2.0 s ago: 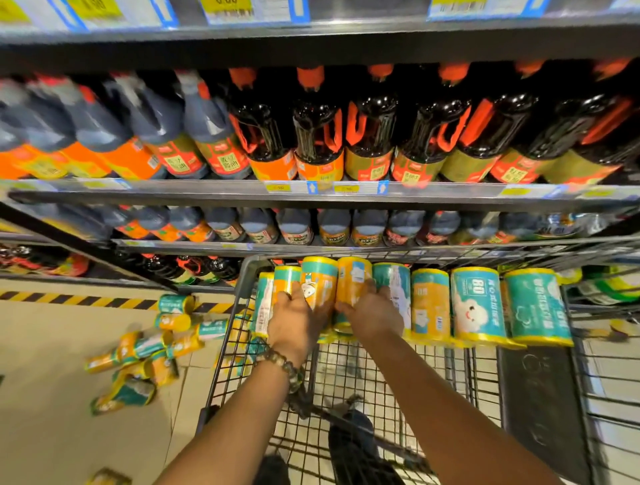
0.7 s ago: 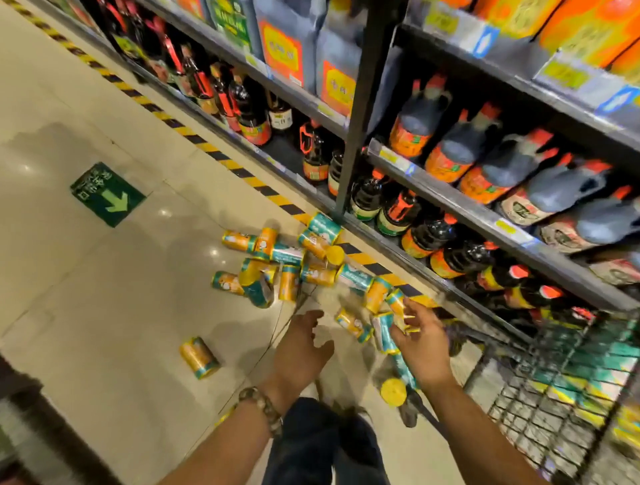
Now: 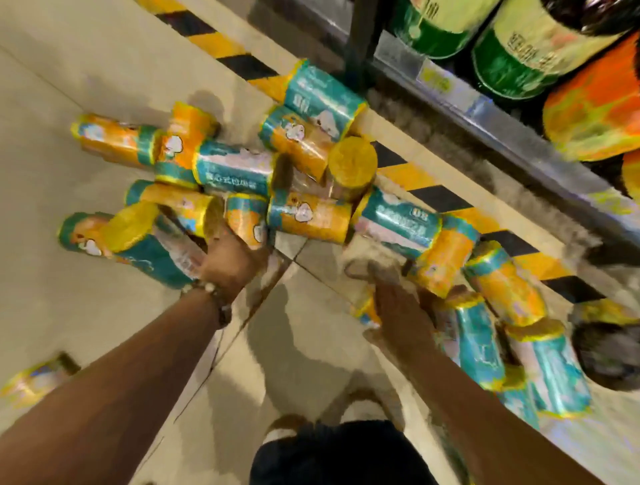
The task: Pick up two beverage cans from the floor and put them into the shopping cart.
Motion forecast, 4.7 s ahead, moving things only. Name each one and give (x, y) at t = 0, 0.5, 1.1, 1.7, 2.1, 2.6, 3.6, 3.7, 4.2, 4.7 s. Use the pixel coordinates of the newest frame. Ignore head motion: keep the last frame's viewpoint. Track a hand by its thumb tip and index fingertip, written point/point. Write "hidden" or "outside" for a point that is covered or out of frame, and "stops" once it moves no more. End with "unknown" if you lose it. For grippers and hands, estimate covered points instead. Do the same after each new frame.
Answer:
orange can with teal band: (246, 217) (215, 430) hidden hidden hidden hidden hidden hidden hidden hidden
orange can with teal band: (370, 310) (490, 480) hidden hidden hidden hidden hidden hidden hidden hidden
orange can with teal band: (309, 216) (309, 216) (309, 216) (309, 216) (309, 216) (309, 216) (309, 216) (309, 216) (309, 216) (296, 212)
left hand: (278, 233)/(226, 214) outside/(229, 413) unknown
right hand: (364, 325)/(374, 270) (432, 394)/(486, 338) unknown

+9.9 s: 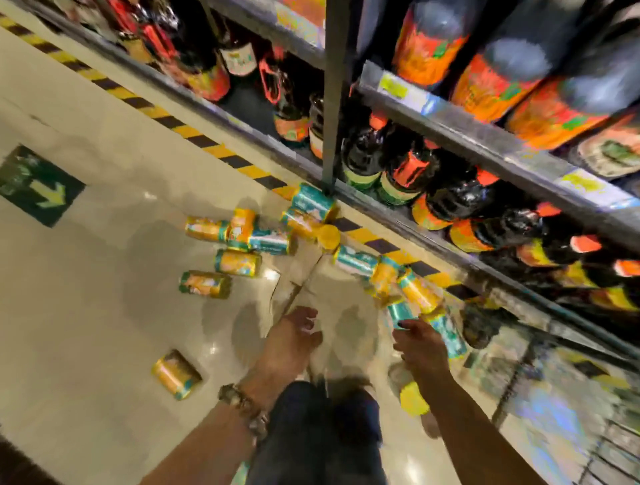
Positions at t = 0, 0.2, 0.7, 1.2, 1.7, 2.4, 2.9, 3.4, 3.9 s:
teal can with yellow ends: (355, 261) (355, 261) (362, 269) (339, 313) hidden outside outside outside outside
orange can with teal band: (385, 276) (385, 276) (384, 273) (388, 304) hidden outside outside outside outside
left hand: (311, 334)/(322, 324) (332, 317)/(334, 294) (355, 277)/(363, 253) (352, 306)/(342, 308) unknown
right hand: (393, 334)/(391, 326) (394, 316)/(401, 315) (375, 275)/(406, 271) (376, 311)/(395, 303) unknown

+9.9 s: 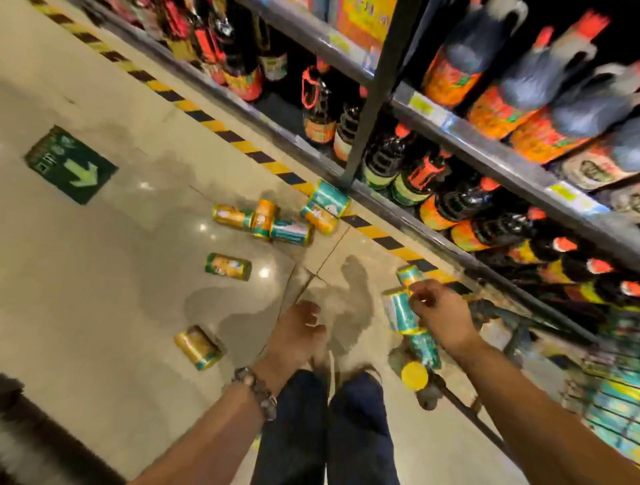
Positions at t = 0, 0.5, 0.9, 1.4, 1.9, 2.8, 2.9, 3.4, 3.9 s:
orange can with teal band: (228, 266) (228, 266) (226, 262) (297, 287) (577, 345) outside outside outside outside
teal can with yellow ends: (402, 312) (402, 312) (398, 311) (384, 308) outside outside outside outside hidden
left hand: (317, 324)/(329, 322) (259, 290)/(255, 272) (239, 269)/(241, 252) (308, 282)/(303, 270) outside/(616, 276) outside outside outside outside
right hand: (409, 301)/(407, 291) (384, 295)/(394, 288) (382, 302)/(403, 296) (376, 294)/(407, 278) outside outside outside outside outside

